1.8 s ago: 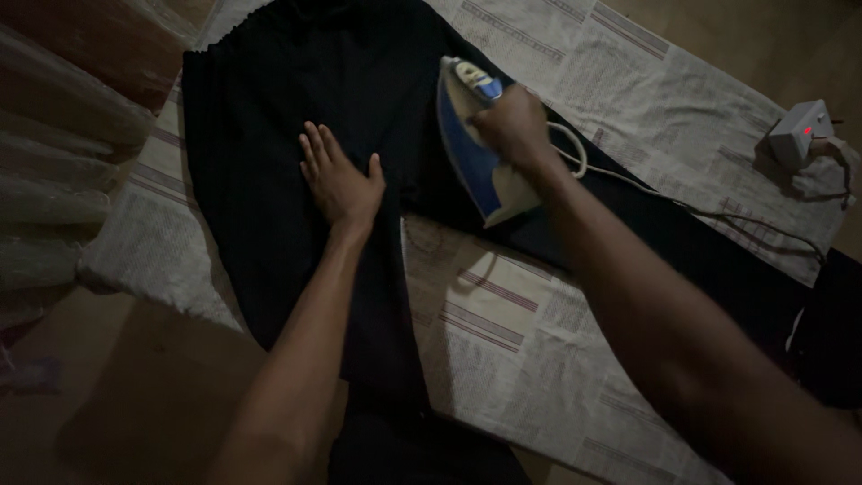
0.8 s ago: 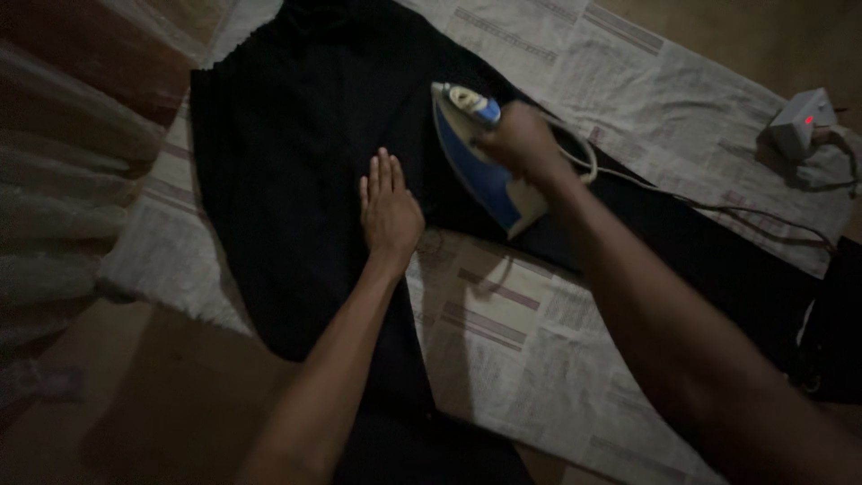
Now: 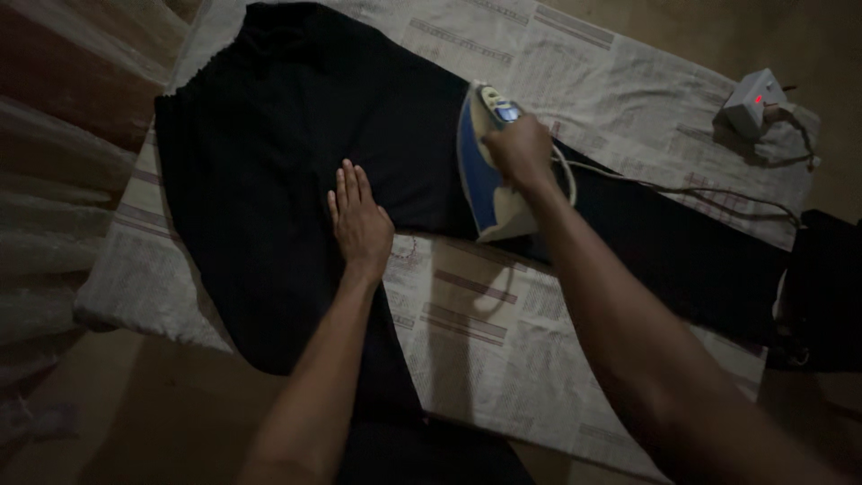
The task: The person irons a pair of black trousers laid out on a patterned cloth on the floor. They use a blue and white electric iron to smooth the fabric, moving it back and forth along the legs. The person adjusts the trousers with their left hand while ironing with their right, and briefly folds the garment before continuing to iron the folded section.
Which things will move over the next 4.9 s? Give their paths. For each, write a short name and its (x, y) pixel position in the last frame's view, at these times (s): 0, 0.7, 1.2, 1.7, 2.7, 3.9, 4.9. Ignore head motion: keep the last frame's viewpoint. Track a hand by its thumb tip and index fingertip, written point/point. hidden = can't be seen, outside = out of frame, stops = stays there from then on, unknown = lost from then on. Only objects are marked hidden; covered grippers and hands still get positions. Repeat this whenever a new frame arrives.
blue and white electric iron: (494, 164) (505, 200) (456, 198) (410, 206) (461, 258) (550, 300) (563, 155)
left hand: (374, 203)/(355, 167) (353, 239)/(351, 203) (348, 238)/(356, 210) (346, 232)/(335, 220) (311, 242)/(321, 196) (386, 240)/(378, 209) (378, 229)/(382, 221)
right hand: (488, 134)/(507, 141) (500, 188)/(515, 193) (448, 193)/(463, 187) (398, 198)/(413, 196) (451, 252)/(461, 255) (572, 316)/(576, 301) (639, 139)/(625, 138)

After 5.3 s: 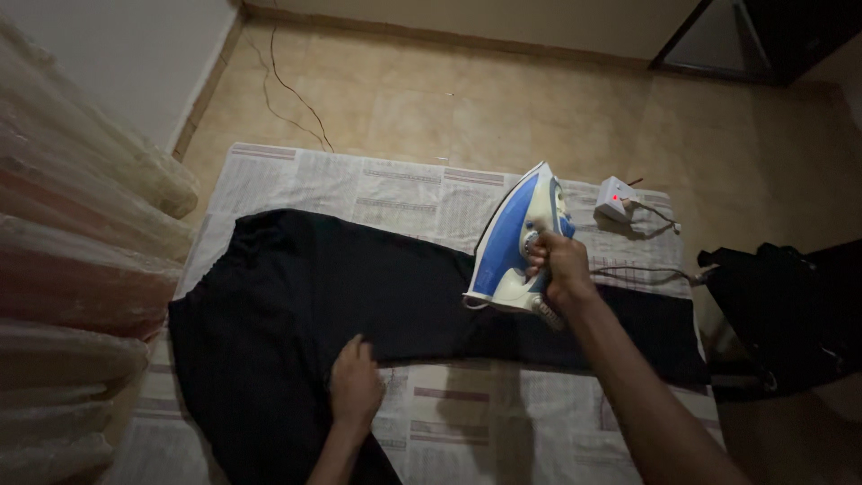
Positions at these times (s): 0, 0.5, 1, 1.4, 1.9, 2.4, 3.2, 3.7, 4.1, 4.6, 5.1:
blue and white electric iron: (523, 245) (519, 144) (517, 153) (519, 174) stops
black drawstring trousers: (353, 317) (353, 317) (353, 317) (353, 317) (353, 317) (399, 318) (430, 343) (494, 359) (548, 400) (599, 389) (619, 381)
left hand: (372, 364)/(367, 346) (409, 293)/(408, 261) (404, 274)/(408, 238) (394, 263)/(395, 216) (306, 242)/(282, 197) (271, 298)/(251, 294) (419, 415)/(419, 380) (548, 442)/(540, 414) (608, 447)/(641, 411) (554, 426)/(568, 412) (515, 458)/(516, 437)
right hand: (537, 237)/(542, 242) (501, 173)/(514, 169) (487, 177)/(502, 175) (489, 196)/(506, 190) (466, 325)/(488, 307) (475, 352)/(474, 341) (408, 377)/(434, 345) (576, 436)/(572, 401) outside outside outside

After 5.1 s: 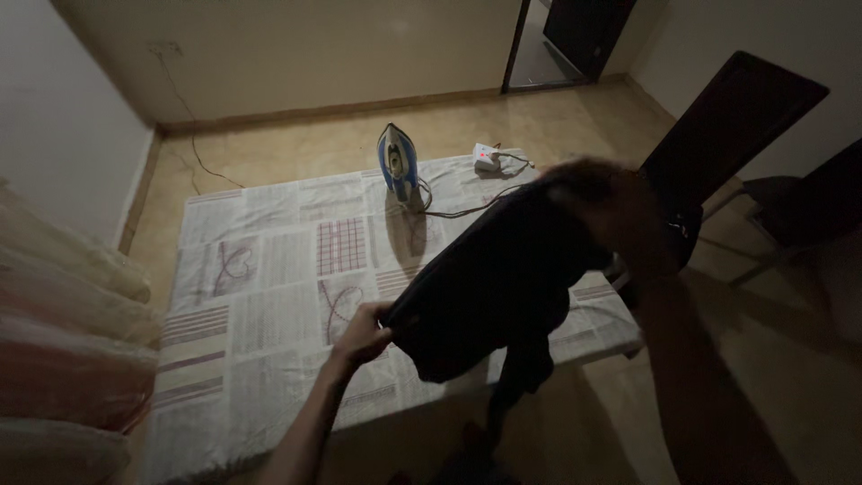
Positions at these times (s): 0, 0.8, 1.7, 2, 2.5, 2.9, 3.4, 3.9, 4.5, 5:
black drawstring trousers: (498, 283) (502, 274) (471, 276) (458, 277) (451, 281) (458, 286) (467, 297) (447, 291) (422, 294) (379, 297)
left hand: (409, 324)/(410, 314) (330, 304)/(328, 304) (288, 298)/(288, 286) (290, 271)/(287, 267) (309, 239)/(299, 240) (310, 276)/(306, 269) (275, 281)/(275, 275) (301, 255)/(293, 259) (222, 308)/(225, 297) (165, 279)/(163, 286)
right hand: (551, 195)/(546, 177) (602, 161)/(603, 153) (581, 200)/(578, 185) (580, 214)/(567, 202) (560, 230)/(551, 225) (576, 212)/(569, 203) (592, 241)/(590, 238) (411, 262)/(409, 234) (331, 256)/(327, 254) (310, 246)/(310, 242)

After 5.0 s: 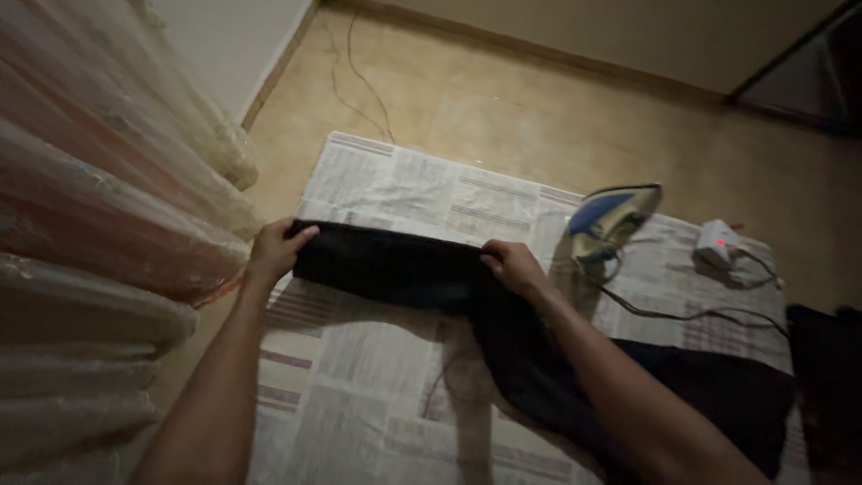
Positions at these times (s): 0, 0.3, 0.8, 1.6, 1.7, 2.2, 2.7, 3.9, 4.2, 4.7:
black drawstring trousers: (539, 357) (537, 351) (507, 346) (418, 301) (411, 300) (481, 311) (550, 393) (564, 387) (642, 440) (662, 456)
left hand: (315, 232)/(307, 233) (334, 249)/(311, 240) (309, 229)/(301, 221) (287, 292)/(268, 292) (284, 294)/(265, 288) (285, 294)/(270, 273) (389, 328)/(371, 303) (721, 373)/(694, 354) (718, 357)/(701, 341) (759, 392)/(738, 372)
right hand: (483, 260)/(482, 251) (470, 264)/(479, 250) (416, 259)/(426, 242) (324, 241)/(327, 227) (322, 240)/(325, 224) (378, 285)/(381, 253) (491, 376)/(500, 345) (773, 464)/(759, 460) outside outside

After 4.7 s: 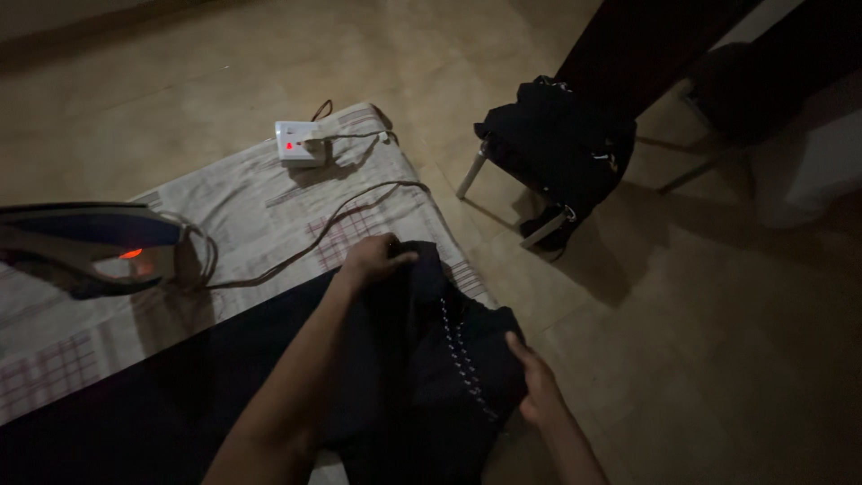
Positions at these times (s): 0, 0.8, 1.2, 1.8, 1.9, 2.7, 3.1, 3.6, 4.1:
black drawstring trousers: (337, 391) (367, 374) (368, 365) (360, 370) (365, 371) (302, 384) (316, 385) (305, 374) (276, 376)
left hand: (409, 258)/(396, 249) (438, 247)/(438, 230) (430, 236)/(426, 225) (444, 256)/(451, 242) (448, 248)/(453, 227) (206, 445)/(180, 460) outside outside outside
right hand: (512, 334)/(497, 340) (515, 302)/(516, 299) (518, 296)/(521, 302) (496, 305)/(499, 300) (503, 303)/(513, 291) (348, 451)/(336, 413) (311, 457)/(302, 444) outside/(251, 473) (25, 480)/(8, 457)

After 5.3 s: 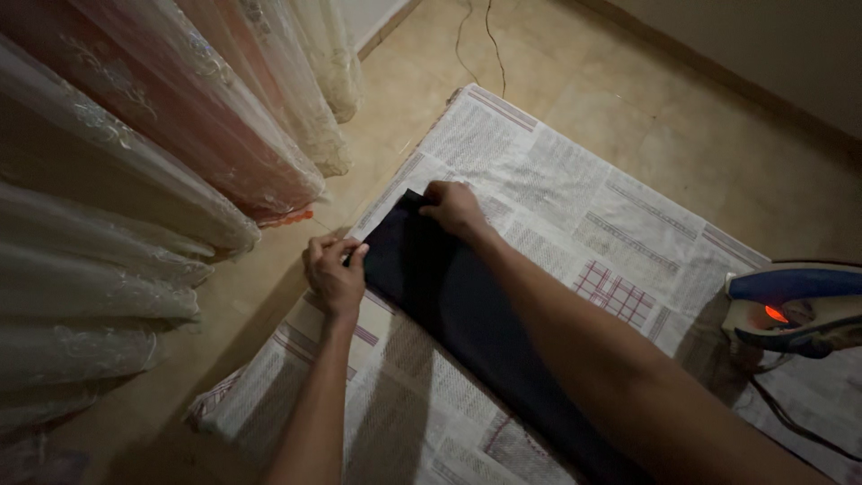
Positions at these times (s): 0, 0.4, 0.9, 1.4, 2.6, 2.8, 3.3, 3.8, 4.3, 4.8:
blue and white electric iron: (795, 307) (795, 307) (795, 307) (795, 307) (795, 307) (795, 307) outside outside outside (636, 439)
black drawstring trousers: (519, 357) (588, 378) (624, 454) stops
left hand: (366, 248)/(355, 247) (362, 260)/(338, 245) (425, 306)/(389, 283) (633, 445)/(627, 404) outside/(766, 459) outside/(717, 446) (721, 471)/(694, 425) (678, 437)/(653, 390) (609, 390)/(589, 349) (558, 343)/(537, 303)
right hand: (424, 212)/(429, 199) (446, 261)/(469, 228) (536, 441)/(553, 400) outside outside outside (844, 418)/outside outside outside (646, 415)/(650, 436)

